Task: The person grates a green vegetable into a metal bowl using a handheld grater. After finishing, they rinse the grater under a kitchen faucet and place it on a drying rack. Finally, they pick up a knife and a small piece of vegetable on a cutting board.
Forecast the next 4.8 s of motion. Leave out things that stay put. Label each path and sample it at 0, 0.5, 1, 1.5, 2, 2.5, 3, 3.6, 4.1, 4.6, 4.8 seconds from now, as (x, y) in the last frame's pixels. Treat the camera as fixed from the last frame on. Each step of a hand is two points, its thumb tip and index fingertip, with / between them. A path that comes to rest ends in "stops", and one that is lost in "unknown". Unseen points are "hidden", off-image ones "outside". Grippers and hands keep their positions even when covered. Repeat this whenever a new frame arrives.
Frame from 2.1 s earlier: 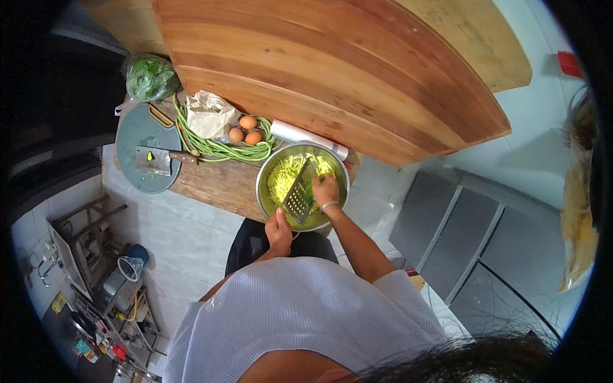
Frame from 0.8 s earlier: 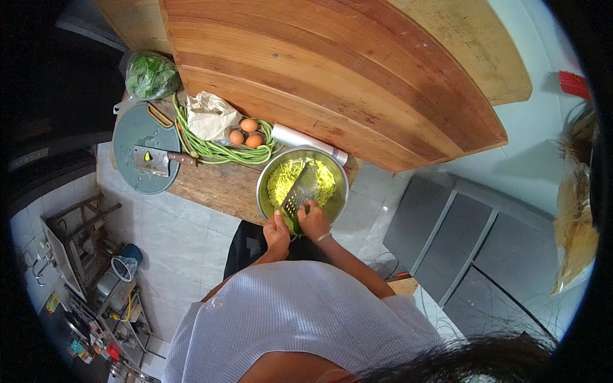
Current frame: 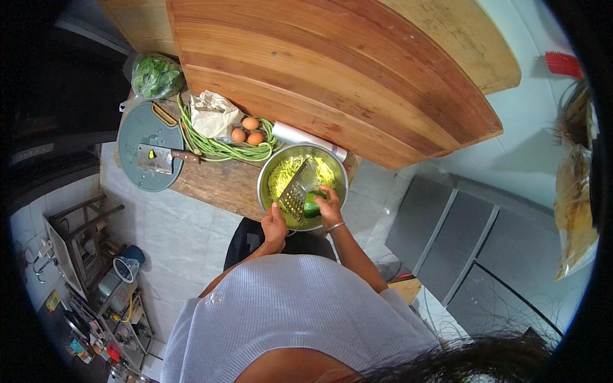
green squash chunk: (313, 204) (307, 200) (314, 183) (305, 190) (302, 204) (298, 215) (293, 215) (302, 205) (309, 181) (295, 225) (313, 227)
right hand: (314, 195)/(317, 186) (312, 192)/(316, 190) (316, 176)/(320, 177) (307, 181)/(311, 183) (305, 193)/(308, 195) (301, 197)/(305, 200) (301, 198)/(304, 202) (312, 192)/(311, 194) (316, 174)/(318, 179) (299, 214)/(303, 215) (321, 217)/(323, 217)

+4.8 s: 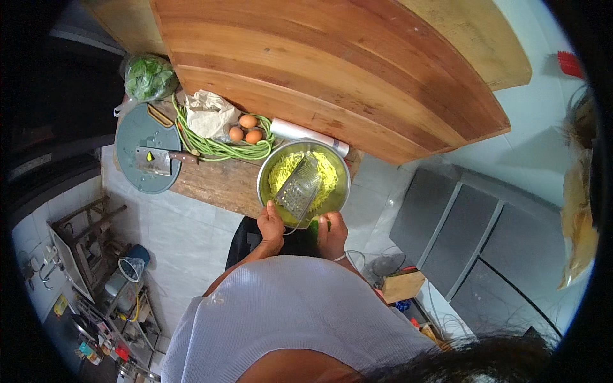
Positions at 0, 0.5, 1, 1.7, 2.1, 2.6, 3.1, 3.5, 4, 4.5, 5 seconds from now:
flat metal grater: (298, 188) (296, 194) (279, 221) (279, 221) (279, 221) (279, 221) (279, 221) (276, 211) (285, 205) (291, 197) (294, 194)
green squash chunk: (315, 228) (350, 210) (353, 248) (330, 279) (328, 271) (305, 242) (306, 198) (306, 194) (305, 193) (311, 188) (309, 195)
left hand: (270, 201)/(278, 212) (265, 199)/(271, 208) (266, 209)/(265, 204) (301, 273)/(290, 262) (303, 286)/(283, 267) (262, 221)/(271, 217) (259, 209)/(268, 216) (270, 202)/(277, 220) stops
right hand: (323, 217)/(325, 217) (356, 190)/(345, 199) (356, 215)/(341, 235) (330, 245)/(316, 269) (326, 236)/(312, 261) (314, 212)/(289, 227) (312, 187)/(312, 186) (312, 181)/(310, 179) (312, 181)/(310, 180) (317, 178)/(316, 178) (315, 180)/(317, 182)

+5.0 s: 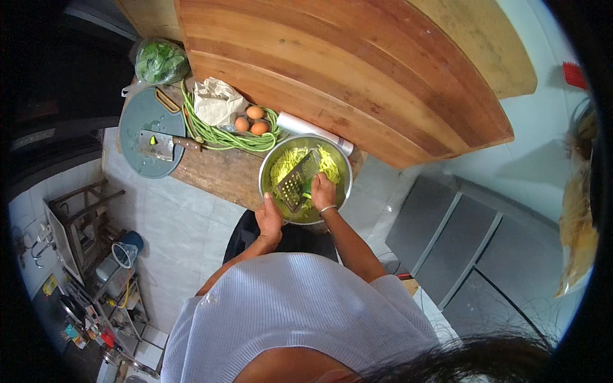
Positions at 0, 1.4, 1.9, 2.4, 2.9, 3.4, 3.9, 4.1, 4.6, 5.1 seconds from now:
green squash chunk: (309, 191) (301, 204) (306, 200) (313, 184) (316, 182) (320, 181) (304, 201) (315, 186) (303, 200) (306, 204)
left hand: (267, 195)/(275, 212) (269, 195)/(279, 211) (270, 197)/(280, 213) (270, 195)/(279, 210) (273, 196)/(281, 213) (275, 196)/(284, 213) stops
right hand: (317, 176)/(318, 179) (311, 189)/(314, 190) (311, 188)/(315, 190) (318, 176)/(321, 179) (326, 174)/(328, 178) (329, 169)/(331, 172) (312, 191)/(315, 194) (323, 173)/(326, 176) (312, 187)/(314, 190) (315, 191)/(318, 195)

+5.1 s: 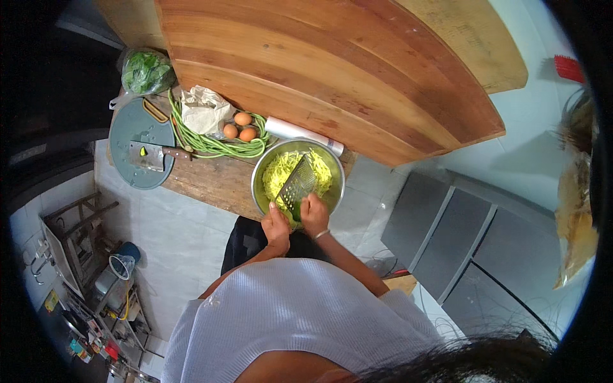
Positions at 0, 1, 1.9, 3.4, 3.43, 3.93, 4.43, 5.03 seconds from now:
green squash chunk: (299, 208) (303, 174) (307, 175) (295, 195) (294, 194) (304, 192) (312, 181) (308, 189)
right hand: (308, 195)/(310, 198) (311, 165)/(314, 169) (312, 166)/(316, 170) (298, 189)/(302, 194) (297, 188)/(302, 192) (314, 179)/(316, 182) (318, 172)/(320, 177) (313, 179)/(316, 182)

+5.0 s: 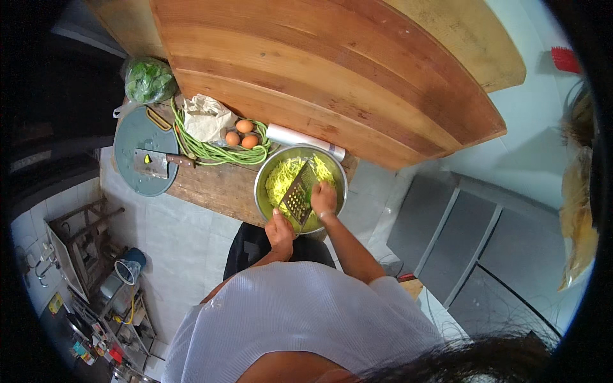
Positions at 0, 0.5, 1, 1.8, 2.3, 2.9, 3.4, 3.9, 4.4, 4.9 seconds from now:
green squash chunk: (310, 194) (313, 181) (313, 180) (302, 215) (308, 194) (308, 203) (308, 205) (311, 197) (314, 190) (317, 188)
right hand: (315, 184)/(318, 187) (320, 171)/(322, 177) (320, 169)/(321, 175) (309, 205)/(313, 211) (313, 185)/(316, 188) (310, 191)/(315, 194) (313, 197)/(316, 201) (315, 186)/(318, 190) (319, 176)/(323, 181) (325, 176)/(326, 181)

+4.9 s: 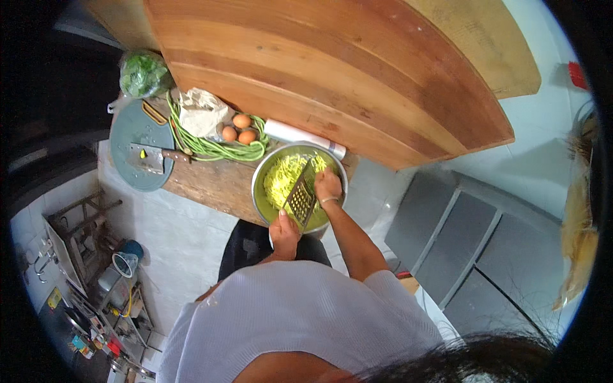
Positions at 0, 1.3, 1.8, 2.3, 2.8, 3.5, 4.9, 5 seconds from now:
green squash chunk: (314, 184) (305, 196) (306, 192) (310, 185) (312, 184) (316, 195) (310, 199) (308, 200)
left hand: (281, 211)/(290, 229) (273, 207)/(282, 225) (273, 207)/(282, 224) (269, 203)/(278, 221) (276, 205)/(284, 223) (270, 205)/(279, 223) stops
right hand: (322, 172)/(324, 177) (307, 187)/(311, 192) (308, 180)/(312, 187) (311, 173)/(314, 179) (315, 172)/(318, 176) (322, 179)/(321, 184) (308, 202)/(314, 191) (306, 202)/(309, 193)

